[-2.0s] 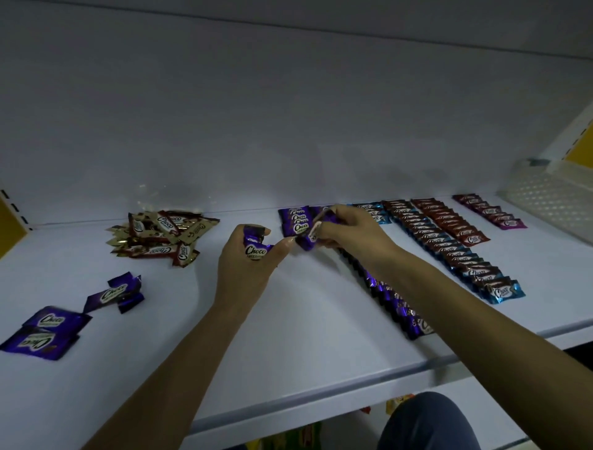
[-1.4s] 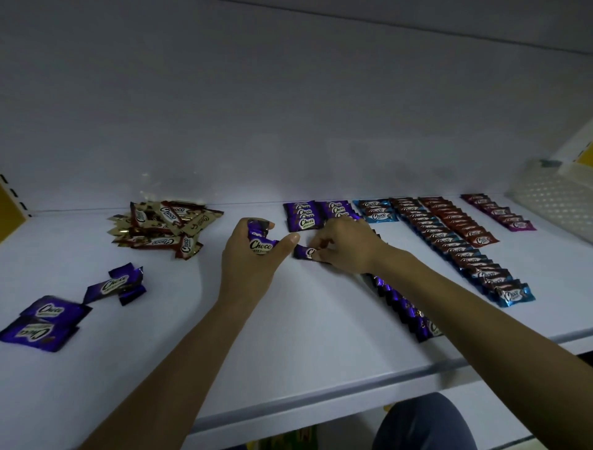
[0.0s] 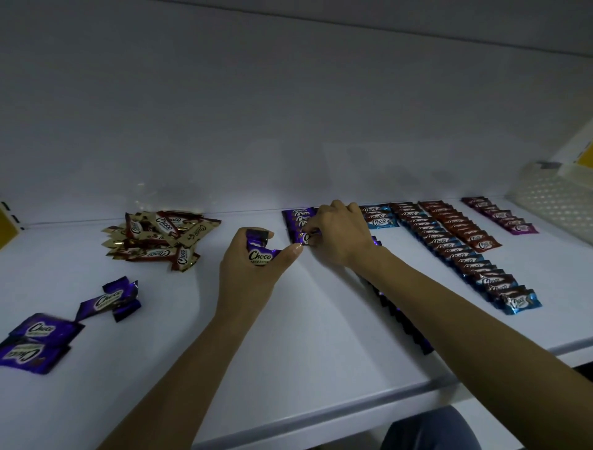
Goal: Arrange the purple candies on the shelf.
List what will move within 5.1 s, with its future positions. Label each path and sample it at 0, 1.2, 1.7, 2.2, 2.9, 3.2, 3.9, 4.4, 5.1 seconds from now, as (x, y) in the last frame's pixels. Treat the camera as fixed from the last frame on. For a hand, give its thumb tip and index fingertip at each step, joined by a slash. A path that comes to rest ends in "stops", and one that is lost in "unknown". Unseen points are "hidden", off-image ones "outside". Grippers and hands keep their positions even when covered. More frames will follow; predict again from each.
purple Choco candy: (262, 256) (309, 271) (307, 265) (304, 244) (308, 245) (308, 245) (308, 245) hidden hidden
purple Choco candy: (257, 238) (251, 235) (250, 236) (252, 236) (274, 247) (291, 244) (313, 268) (306, 250) (316, 250)
left hand: (298, 245)/(274, 235) (257, 236)/(266, 233) (254, 243)/(266, 229) (257, 242)/(266, 230) (282, 243)/(276, 222) (290, 248)/(282, 239) (277, 245)/(277, 240) (284, 252)/(282, 240) (291, 255)/(274, 235)
right hand: (310, 230)/(306, 229) (321, 269)/(322, 267) (311, 258)/(307, 255) (316, 237)/(309, 234) (319, 230)/(313, 230) (303, 238)/(308, 246) (312, 263)/(311, 257) (312, 242)/(311, 237) (318, 266)/(316, 241)

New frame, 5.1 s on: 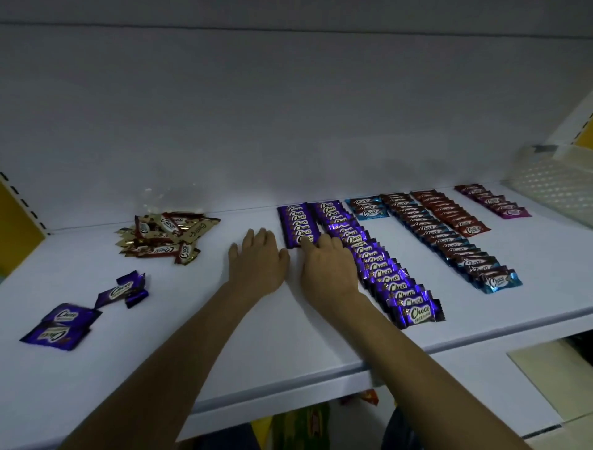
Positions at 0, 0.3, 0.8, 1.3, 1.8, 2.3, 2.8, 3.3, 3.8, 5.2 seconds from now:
bunch of purple Choco candies: (61, 326) (61, 326) (61, 326) (61, 326) (109, 304) (108, 295) (214, 270) (264, 252) (252, 247) (255, 245)
purple Choco candy: hidden hidden hidden hidden hidden hidden (208, 252) (307, 273) (304, 269) (299, 258)
left hand: (283, 246)/(268, 229) (288, 246)/(277, 226) (288, 244)/(276, 225) (188, 279)/(180, 260) (131, 305)/(86, 270) (104, 294)/(120, 274) (222, 259)/(222, 241) (271, 233)/(270, 237) (256, 231)/(255, 234) (255, 226)/(256, 241)
right hand: (307, 255)/(305, 233) (307, 253)/(307, 235) (309, 249)/(308, 234) (216, 272)/(207, 266) (120, 291)/(115, 292) (141, 279)/(126, 285) (223, 253)/(224, 251) (330, 255)/(314, 248) (326, 271)/(306, 267) (302, 255)/(303, 249)

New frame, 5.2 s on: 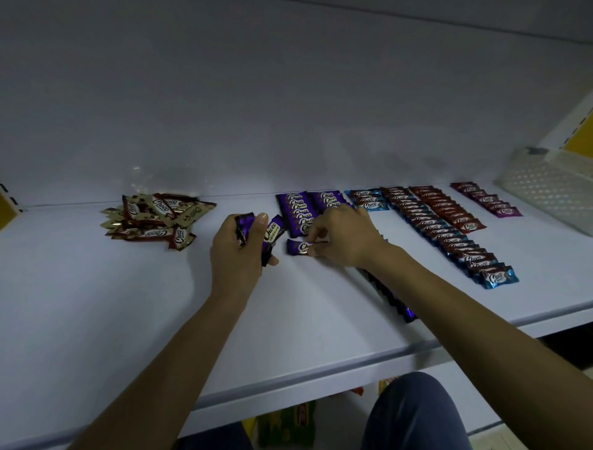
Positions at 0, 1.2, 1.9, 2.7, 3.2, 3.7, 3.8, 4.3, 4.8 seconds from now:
bunch of purple Choco candies: (260, 232) (259, 243) (268, 244) (268, 258) (262, 246) (258, 244) (256, 246) hidden hidden
purple Choco candy: (302, 248) (310, 237) hidden hidden hidden hidden hidden hidden hidden
purple Choco candy: hidden (311, 260) (310, 253) (309, 245) hidden hidden hidden hidden hidden
purple Choco candy: hidden hidden (292, 232) (318, 267) (324, 245) (303, 264) (304, 262) (306, 251) (308, 249)
purple Choco candy: hidden hidden hidden hidden hidden hidden hidden (249, 236) (286, 246)
left hand: (259, 212)/(260, 227) (255, 231)/(260, 224) (291, 238)/(288, 227) (273, 252)/(273, 228) (267, 246)/(262, 237) (266, 245)/(263, 243) (265, 244)/(261, 242) (264, 237)/(268, 247) (294, 254)/(283, 248)
right hand: (305, 245)/(306, 238) (315, 258)/(313, 248) (297, 224)/(305, 230) (328, 265)/(330, 257) (325, 252)/(305, 244) (309, 259)/(304, 249) (309, 257)/(308, 247) (313, 244)/(312, 232) (310, 247)/(319, 228)

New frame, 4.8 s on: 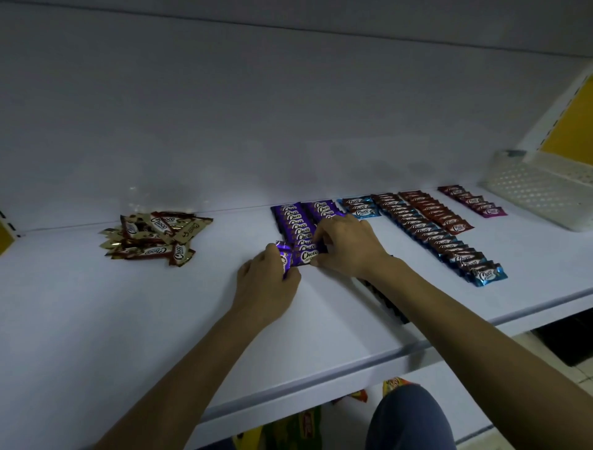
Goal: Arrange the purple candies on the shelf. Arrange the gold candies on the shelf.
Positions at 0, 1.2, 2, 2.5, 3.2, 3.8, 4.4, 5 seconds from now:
purple Choco candy: (284, 256) (313, 274) (311, 260) (320, 260) stops
bunch of gold Choco candies: (158, 236) (158, 236) (158, 236) (158, 236) (153, 242) (150, 266) (175, 261) (158, 235)
pile of gold Choco candies: hidden hidden hidden hidden (106, 252) (95, 277) (77, 264) (66, 280)
left hand: (292, 263)/(281, 258) (266, 258)/(275, 237) (289, 268)/(283, 244) (224, 261)/(217, 234) (173, 266)/(140, 208) (168, 275)/(151, 235) (202, 285)/(194, 234) (162, 240)/(165, 218)
right hand: (307, 256)/(315, 237) (320, 270)/(316, 262) (319, 252)/(317, 244) (255, 257)/(248, 247) (152, 219)/(165, 216) (159, 233)/(150, 239) (214, 250)/(198, 233) (212, 256)/(206, 246)

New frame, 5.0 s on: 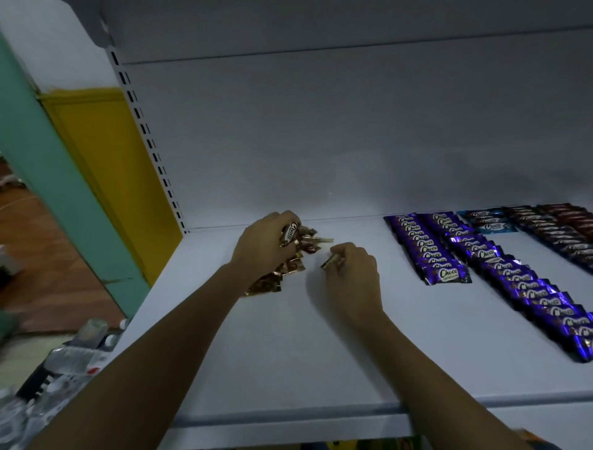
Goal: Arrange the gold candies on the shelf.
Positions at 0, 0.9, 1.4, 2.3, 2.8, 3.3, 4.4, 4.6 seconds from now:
bunch of gold Choco candies: (293, 238) (296, 236) (314, 239) (304, 246) (303, 243) (312, 246) (314, 246) (309, 243)
gold Choco candy: hidden (300, 209) (330, 215) (322, 217) (352, 265) (348, 277) (353, 265) (348, 240)
left hand: (296, 243)/(298, 224) (301, 236)/(291, 212) (330, 248)/(331, 235) (326, 250)/(312, 239) (326, 248)/(313, 239) (330, 254)/(317, 238) (332, 253)/(316, 235) (328, 248)/(313, 231)
right hand: (339, 261)/(332, 251) (320, 230)/(305, 228) (323, 226)/(321, 223) (333, 227)/(323, 223) (365, 254)/(366, 241) (358, 275)/(351, 263) (365, 289)/(368, 282) (349, 245)/(355, 236)

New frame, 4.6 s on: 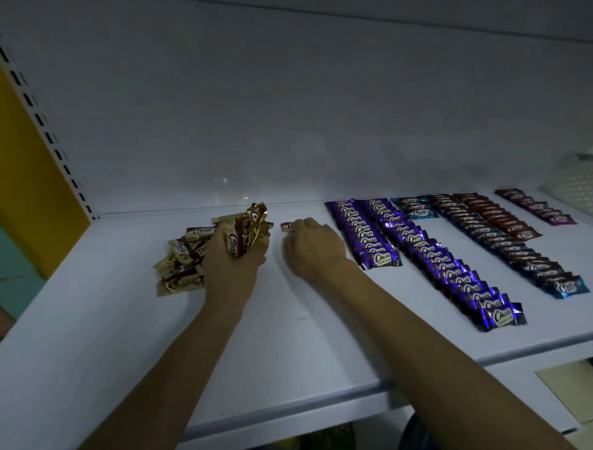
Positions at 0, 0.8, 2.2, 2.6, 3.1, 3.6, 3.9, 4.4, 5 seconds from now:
bunch of gold Choco candies: (246, 230) (259, 233) (248, 230) (249, 231) (258, 234) (252, 232) stops
gold Choco candy: (289, 226) (297, 206) stops
gold Choco candy: hidden (283, 230) (295, 215) (294, 212) (299, 211) stops
gold Choco candy: hidden hidden hidden hidden (275, 217) (304, 243) (309, 249) (299, 251) (296, 225)
left hand: (267, 236)/(250, 217) (279, 241)/(268, 226) (267, 237)/(256, 220) (267, 237)/(258, 220) (278, 242)/(270, 220) (270, 239)/(262, 225) stops
right hand: (290, 232)/(296, 222) (288, 221)/(280, 224) (310, 212)/(305, 202) (303, 210)/(300, 199) (278, 214)/(273, 223) (319, 231)/(323, 245) (322, 237)/(311, 227) (310, 253)/(309, 254) (309, 215)/(307, 211)

